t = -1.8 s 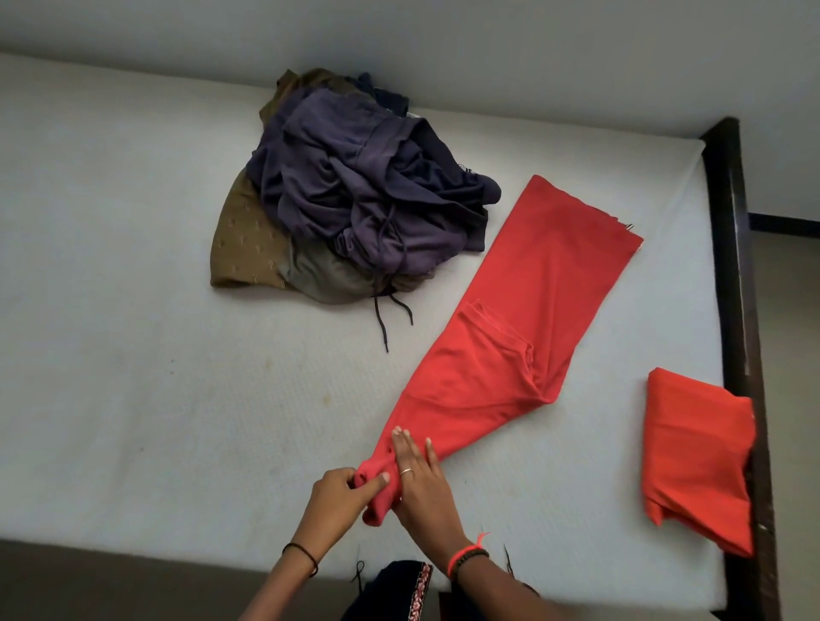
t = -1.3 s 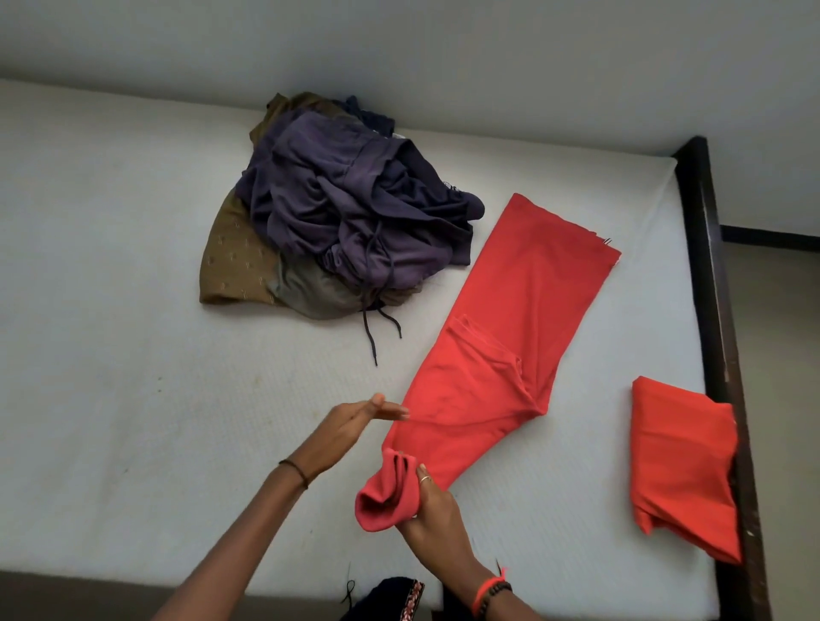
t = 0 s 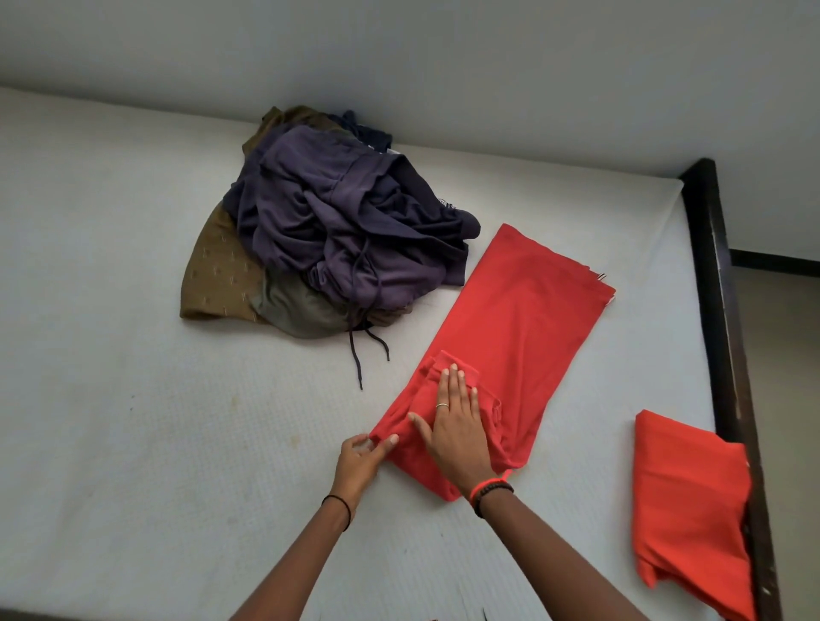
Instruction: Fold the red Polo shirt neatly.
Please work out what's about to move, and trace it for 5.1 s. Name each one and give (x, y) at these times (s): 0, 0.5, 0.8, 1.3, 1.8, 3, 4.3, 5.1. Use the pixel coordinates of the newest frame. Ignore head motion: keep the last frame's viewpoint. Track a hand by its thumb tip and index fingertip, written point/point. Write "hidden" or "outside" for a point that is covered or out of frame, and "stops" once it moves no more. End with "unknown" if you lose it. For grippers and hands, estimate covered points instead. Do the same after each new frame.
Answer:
red polo shirt: (502, 356) (504, 354) (503, 371) (508, 376) (503, 351) (522, 334) (573, 415) (775, 531)
left hand: (397, 439)/(373, 436) (413, 412)/(421, 417) (424, 399)/(437, 404) (472, 382)/(444, 349) (453, 361)/(437, 368) (401, 354)/(415, 373) (547, 375)/(527, 379) (729, 516)/(687, 467)
right hand: (411, 410)/(447, 374) (413, 380)/(439, 374) (426, 377)/(450, 391) (492, 356)/(487, 361) (484, 357)/(506, 332) (526, 346)/(509, 342) (599, 390)/(562, 397) (808, 518)/(768, 494)

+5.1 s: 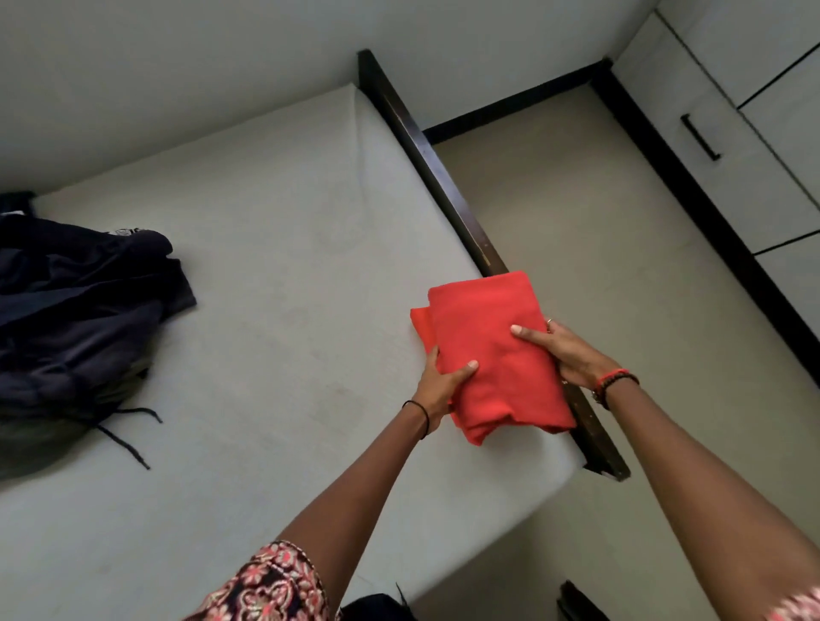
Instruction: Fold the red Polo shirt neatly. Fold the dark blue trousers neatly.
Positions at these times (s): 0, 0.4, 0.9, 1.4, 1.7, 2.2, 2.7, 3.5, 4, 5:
red polo shirt: (497, 355) (493, 356) (491, 358) (458, 332) (458, 332) (458, 332) (458, 332) (458, 332) hidden hidden
dark purple-blue trousers: (70, 307) (70, 307) (70, 307) (70, 307) (70, 307) (70, 307) (66, 298) (54, 322) outside hidden
left hand: (480, 360)/(450, 338) (478, 373)/(444, 351) (477, 383)/(442, 351) (321, 366)/(322, 362) (67, 331)/(77, 322) outside outside outside unknown
right hand: (511, 329)/(506, 320) (509, 337)/(508, 315) (513, 342)/(537, 313) (416, 335)/(401, 301) (267, 321)/(251, 307) (49, 312)/(22, 279) (23, 332)/(12, 285) outside unknown

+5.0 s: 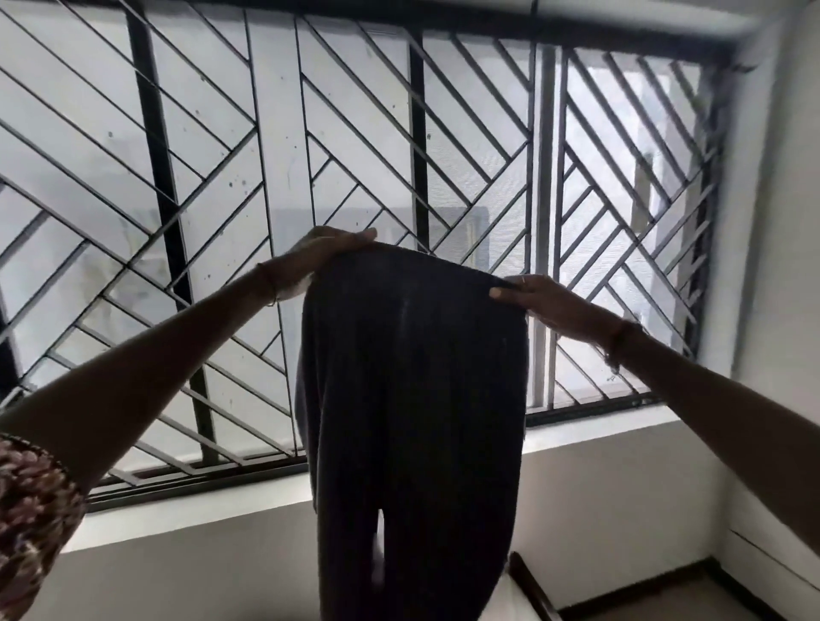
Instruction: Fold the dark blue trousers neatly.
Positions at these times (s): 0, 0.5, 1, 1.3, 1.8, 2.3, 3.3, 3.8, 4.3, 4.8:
dark purple-blue trousers: (410, 429) (476, 456) (486, 467) (464, 442) (448, 454) (452, 475) (436, 488) (429, 517) (420, 524) (436, 526)
right hand: (488, 291)/(484, 306) (558, 292)/(554, 297) (585, 322)/(604, 331) (571, 304)/(578, 281) (560, 297)/(555, 285) (531, 319)/(542, 287) (552, 323)/(555, 338) (518, 354)/(513, 356) (456, 355)/(465, 365) (430, 341)/(434, 341)

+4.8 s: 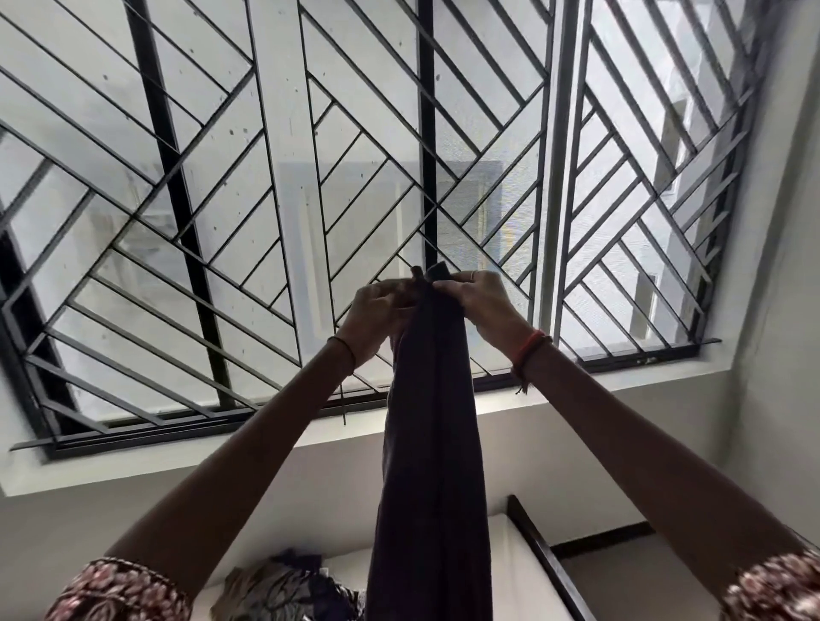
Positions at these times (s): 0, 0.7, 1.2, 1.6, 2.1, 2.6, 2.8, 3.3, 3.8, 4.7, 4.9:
dark purple-blue trousers: (432, 461) (435, 442) (410, 449) (403, 425) (388, 393) (371, 394) (366, 390) (361, 391) (361, 413) (375, 471) (388, 481)
left hand: (410, 295)/(416, 288) (437, 257)/(436, 246) (447, 261)/(445, 252) (420, 224)/(418, 206) (376, 188)/(374, 173) (385, 171)/(369, 161) (379, 165)/(363, 155) (339, 162)/(338, 148) (309, 192)/(302, 180) (251, 306)/(253, 323) (272, 312)/(272, 328)
right hand: (429, 288)/(433, 289) (448, 260)/(440, 256) (456, 275)/(449, 261) (444, 406)/(433, 387) (455, 404)/(456, 410) (399, 471)/(417, 449) (415, 474)/(421, 453) (437, 484)/(441, 461) (449, 503)/(451, 489) (477, 495)/(474, 499) (473, 472)/(465, 483)

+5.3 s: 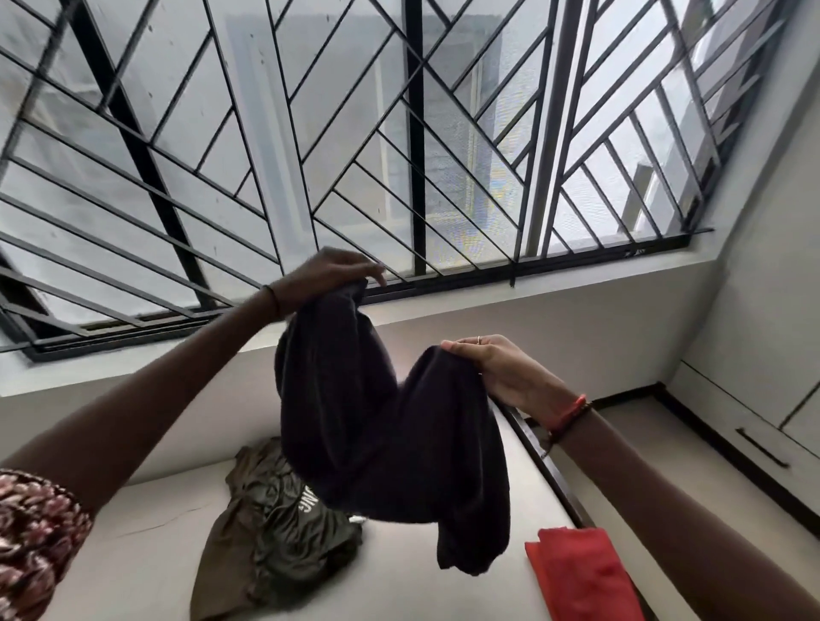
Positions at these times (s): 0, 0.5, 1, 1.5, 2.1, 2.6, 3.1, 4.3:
dark purple-blue trousers: (391, 442) (407, 466) (417, 425) (421, 366) (393, 366) (432, 492) (441, 475) (393, 388)
left hand: (378, 272)/(384, 284) (430, 380)/(422, 391) (441, 328)/(421, 334) (393, 240)/(393, 242) (336, 299)/(331, 301) (426, 379)/(437, 365) (461, 390)/(453, 398) (402, 317)/(394, 320)
right hand: (441, 348)/(435, 357) (425, 359)/(426, 368) (451, 351)/(434, 342) (479, 439)/(466, 434) (508, 378)/(512, 375) (457, 390)/(454, 394) (466, 373)/(455, 374) (507, 437)/(505, 420)

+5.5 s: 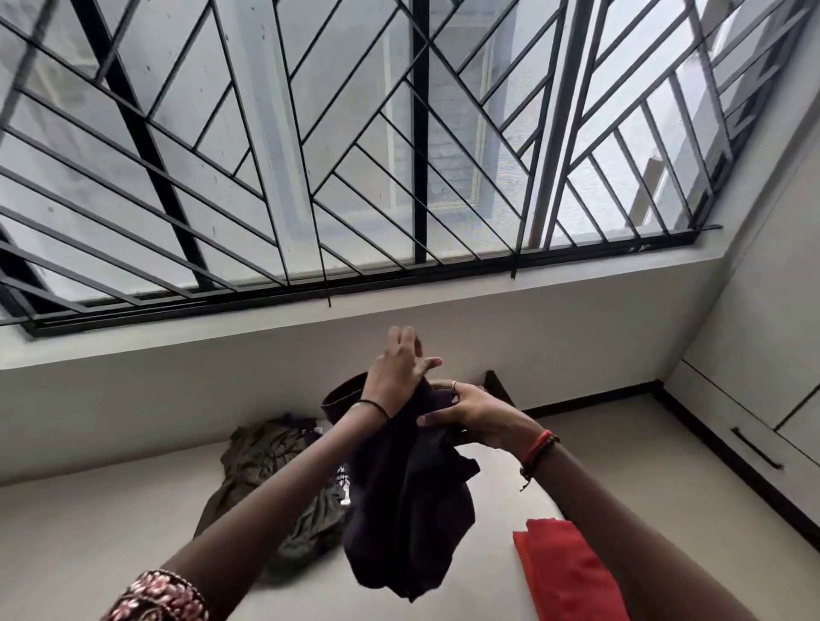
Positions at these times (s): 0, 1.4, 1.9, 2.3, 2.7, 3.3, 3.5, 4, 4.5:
dark purple-blue trousers: (407, 493) (414, 480) (421, 514) (415, 492) (425, 490) (409, 518) (408, 535) (407, 492) (422, 430)
left hand: (441, 359)/(415, 350) (417, 367)/(402, 384) (389, 406)/(397, 418) (390, 412)/(387, 425) (389, 412)/(391, 422) (397, 475)/(406, 386) (386, 483)/(386, 448) (400, 433)/(393, 410) (390, 466)/(400, 460)
right hand: (418, 426)/(414, 393) (411, 424)/(431, 349) (440, 451)/(420, 407) (473, 425)/(455, 407) (396, 464)/(400, 416) (419, 465)/(399, 431) (410, 481)/(401, 448) (438, 445)/(423, 425) (440, 464)/(424, 454)

